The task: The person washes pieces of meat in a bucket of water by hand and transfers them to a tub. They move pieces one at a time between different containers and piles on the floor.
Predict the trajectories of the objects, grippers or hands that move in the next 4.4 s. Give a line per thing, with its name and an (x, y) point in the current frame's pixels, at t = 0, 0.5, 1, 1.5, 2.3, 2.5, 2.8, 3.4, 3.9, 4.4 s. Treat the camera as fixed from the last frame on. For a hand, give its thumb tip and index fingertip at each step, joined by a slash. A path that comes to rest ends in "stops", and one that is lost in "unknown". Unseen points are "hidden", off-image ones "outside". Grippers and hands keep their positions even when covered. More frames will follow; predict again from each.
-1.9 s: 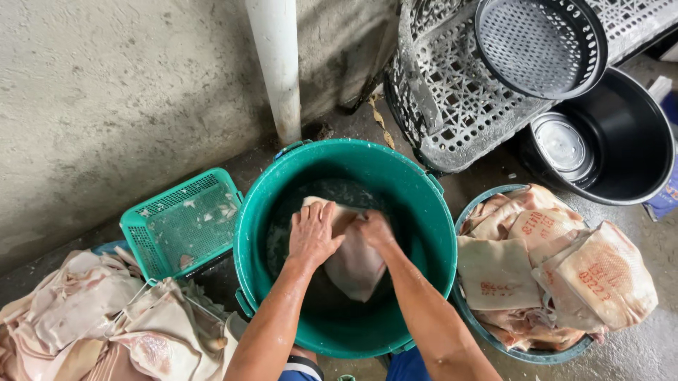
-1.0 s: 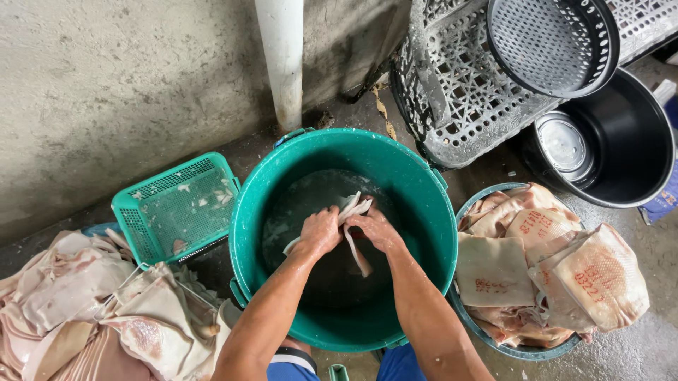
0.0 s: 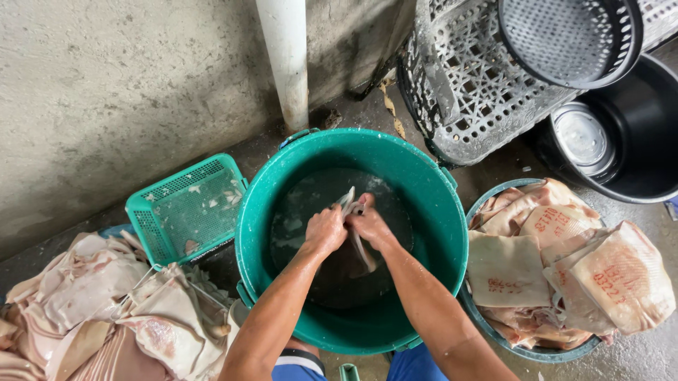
pale pork skin pieces: (352, 224) (352, 237) (350, 239) (348, 241) (350, 220) (349, 218) (342, 221) (339, 220) (357, 209) (352, 214)
left hand: (339, 223)/(337, 214) (336, 225)/(336, 215) (337, 224)/(334, 213) (339, 220)/(334, 212) (335, 224)/(332, 212) (335, 220)/(329, 209) (335, 223)/(329, 210) (334, 213)/(327, 206) (349, 207)/(345, 199) (339, 201)/(333, 189)
right hand: (347, 218)/(360, 202) (346, 218)/(357, 206) (354, 215)/(360, 205) (356, 216)/(357, 204) (348, 212)/(357, 194) (348, 209)/(353, 202) (345, 209)/(349, 205) (357, 222)/(360, 217) (374, 205)/(375, 198) (360, 211)/(377, 199)

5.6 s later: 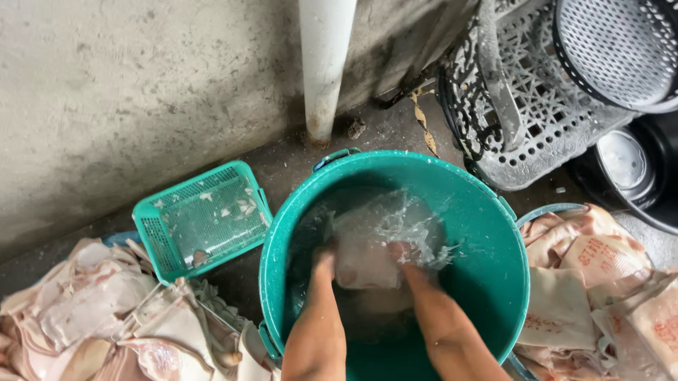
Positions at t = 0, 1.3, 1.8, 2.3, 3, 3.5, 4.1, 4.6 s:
pale pork skin pieces: (369, 249) (380, 263) (380, 275) (369, 269) (362, 242) (371, 244) (371, 250) (385, 245)
left hand: (338, 235)/(338, 244) (371, 256)/(362, 260) (363, 248)/(355, 250) (356, 240)/(355, 248) (365, 231)/(367, 244) (372, 241)/(362, 235) (364, 245)/(360, 237) (391, 242)/(367, 233)
right hand: (385, 254)/(394, 238) (395, 256)/(397, 255) (404, 245)/(397, 243) (372, 254)/(379, 236) (361, 265)/(371, 237) (380, 254)/(386, 237) (380, 249)/(385, 232) (397, 247)/(398, 243)

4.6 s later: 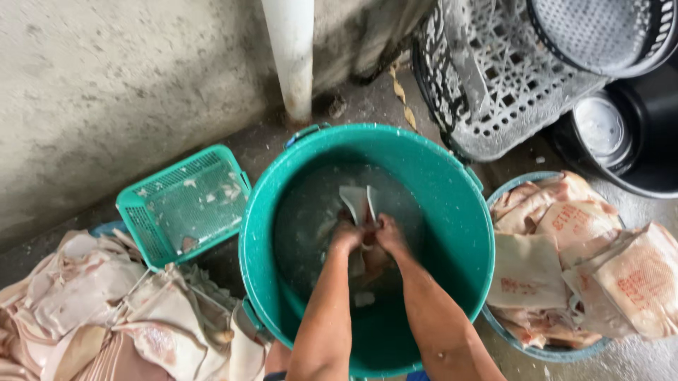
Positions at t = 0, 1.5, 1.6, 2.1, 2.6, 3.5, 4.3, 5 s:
pale pork skin pieces: (362, 228) (357, 265) (354, 265) (355, 261) (354, 267) (370, 241) (340, 241) (358, 244)
left hand: (368, 223)/(345, 217) (355, 232)/(354, 228) (346, 237)/(346, 230) (324, 265)/(315, 260) (353, 265)/(336, 255) (351, 254)/(338, 254) (338, 247)/(329, 251) (356, 248)/(353, 246)
right hand: (375, 229)/(376, 225) (362, 243)/(361, 237) (361, 239)/(361, 235) (393, 226)/(400, 216) (378, 242)/(383, 236) (391, 207)/(392, 205) (321, 234)/(320, 218) (356, 226)/(362, 222)

